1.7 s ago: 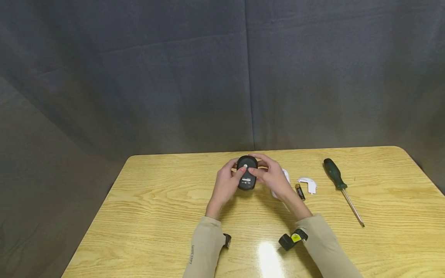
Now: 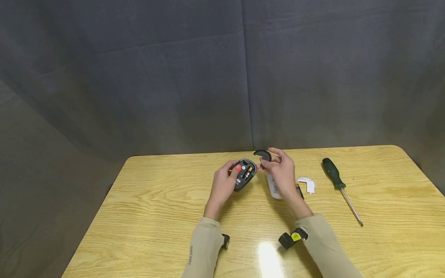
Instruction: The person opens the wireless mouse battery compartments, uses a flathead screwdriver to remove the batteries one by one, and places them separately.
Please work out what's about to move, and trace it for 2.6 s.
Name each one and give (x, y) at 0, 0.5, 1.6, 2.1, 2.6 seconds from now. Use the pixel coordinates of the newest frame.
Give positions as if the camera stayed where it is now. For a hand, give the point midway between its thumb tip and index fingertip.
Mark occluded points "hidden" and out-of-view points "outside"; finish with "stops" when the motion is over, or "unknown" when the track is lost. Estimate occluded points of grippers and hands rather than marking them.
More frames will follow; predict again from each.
black wireless mouse: (243, 175) (238, 172) (233, 168) stops
black battery cover: (265, 154) (258, 168) (250, 180) stops
black and gold AA battery: (248, 172) (242, 169) (237, 169) stops
left hand: (240, 163) (234, 160) stops
right hand: (262, 154) (255, 163) (249, 177) (250, 179) (250, 181)

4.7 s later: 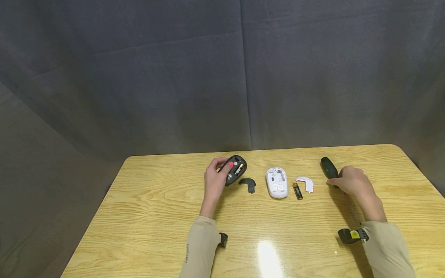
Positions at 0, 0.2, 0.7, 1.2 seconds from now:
green-handled flathead screwdriver: (339, 185) (339, 185) (332, 163) (326, 142)
right hand: (328, 182) (328, 183) (324, 158) (322, 140)

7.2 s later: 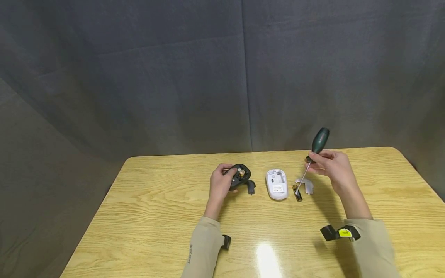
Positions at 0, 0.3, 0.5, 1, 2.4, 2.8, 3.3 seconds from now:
green-handled flathead screwdriver: (311, 158) (314, 164) (320, 170) (328, 180) (328, 185) (328, 185) hidden
right hand: (304, 154) (306, 159) (311, 163) (319, 173) (329, 162) (320, 153) (289, 153)

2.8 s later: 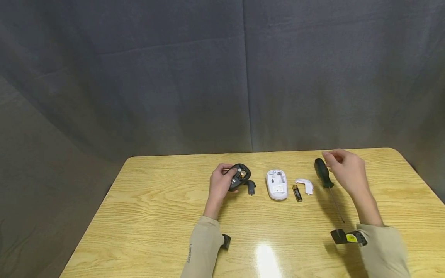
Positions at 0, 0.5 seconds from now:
right hand: (319, 153) (289, 153)

